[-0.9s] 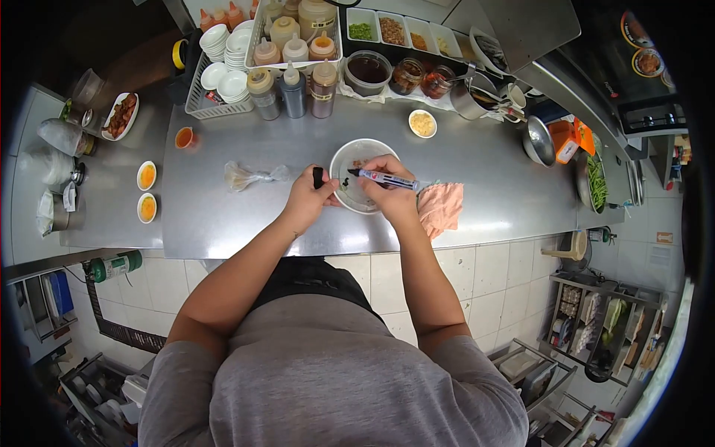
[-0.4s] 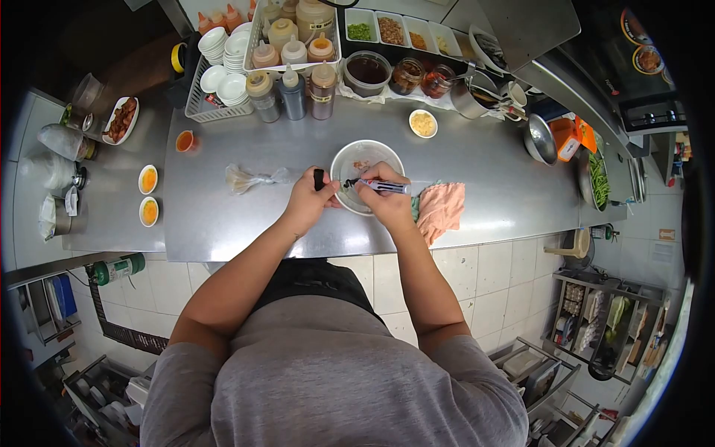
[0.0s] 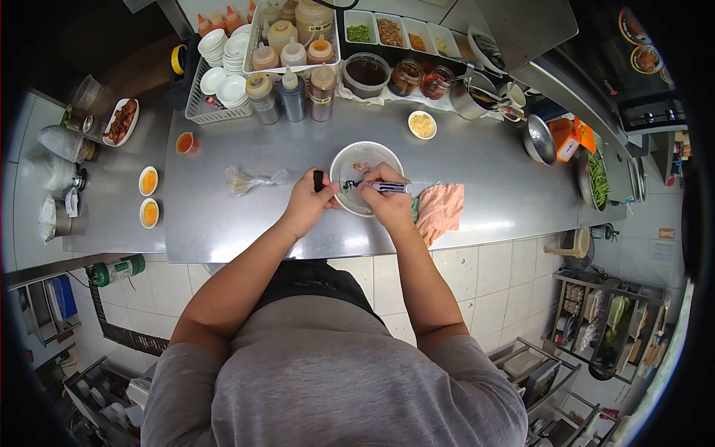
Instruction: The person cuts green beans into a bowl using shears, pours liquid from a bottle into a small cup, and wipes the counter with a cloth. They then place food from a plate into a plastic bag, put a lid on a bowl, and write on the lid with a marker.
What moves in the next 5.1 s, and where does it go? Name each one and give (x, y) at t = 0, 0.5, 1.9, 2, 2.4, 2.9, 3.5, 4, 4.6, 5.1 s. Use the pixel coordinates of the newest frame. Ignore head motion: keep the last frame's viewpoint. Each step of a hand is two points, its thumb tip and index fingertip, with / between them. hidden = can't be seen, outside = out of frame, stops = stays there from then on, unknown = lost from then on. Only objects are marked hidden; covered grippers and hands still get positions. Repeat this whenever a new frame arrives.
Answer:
marker pen: (383, 187) (394, 185) (408, 179) (407, 179) (410, 181) (420, 179) (425, 179) (433, 180) (434, 178) (374, 213)
black marker cap: (318, 180) (318, 180) (318, 180) (317, 180) (317, 180) (318, 180) (317, 180) (317, 180) (316, 180) (334, 215)
left hand: (337, 179)/(329, 180) (337, 180)/(328, 180) (337, 178)/(328, 178) (337, 178)/(328, 178) (337, 179)/(328, 179) (338, 179)/(328, 180) (337, 179)/(328, 180) (337, 179)/(328, 178) (337, 178)/(328, 179) (346, 218)/(340, 209)
right hand: (362, 184)/(370, 180) (369, 180)/(376, 178) (386, 174)/(393, 173) (386, 174)/(393, 173) (388, 175)/(395, 175) (397, 170)/(404, 171) (403, 171)/(409, 171) (411, 171)/(418, 173) (413, 170)/(420, 171) (345, 219)/(356, 208)

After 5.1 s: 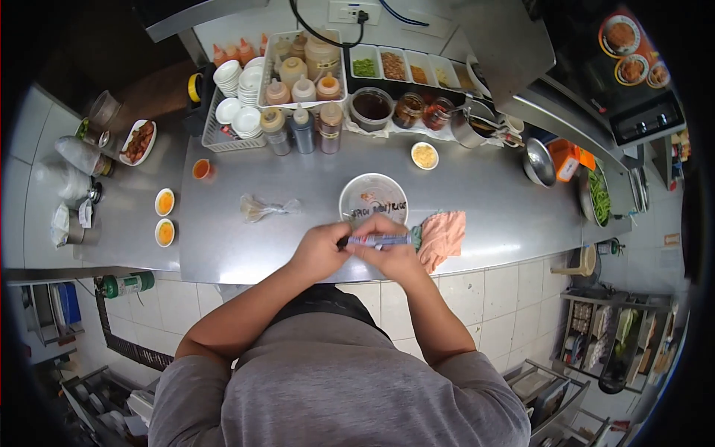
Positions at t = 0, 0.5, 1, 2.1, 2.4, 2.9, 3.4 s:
marker pen: (379, 240) (303, 194) stops
black marker cap: (342, 242) (307, 173) stops
left hand: (353, 246)/(347, 237) (271, 285)/(274, 275) (248, 314)/(250, 310) (253, 375)/(253, 376) (252, 367)/(253, 368) stops
right hand: (351, 246)/(361, 236) (320, 252)/(310, 231) (426, 234)/(431, 231) (272, 248)/(273, 244) stops

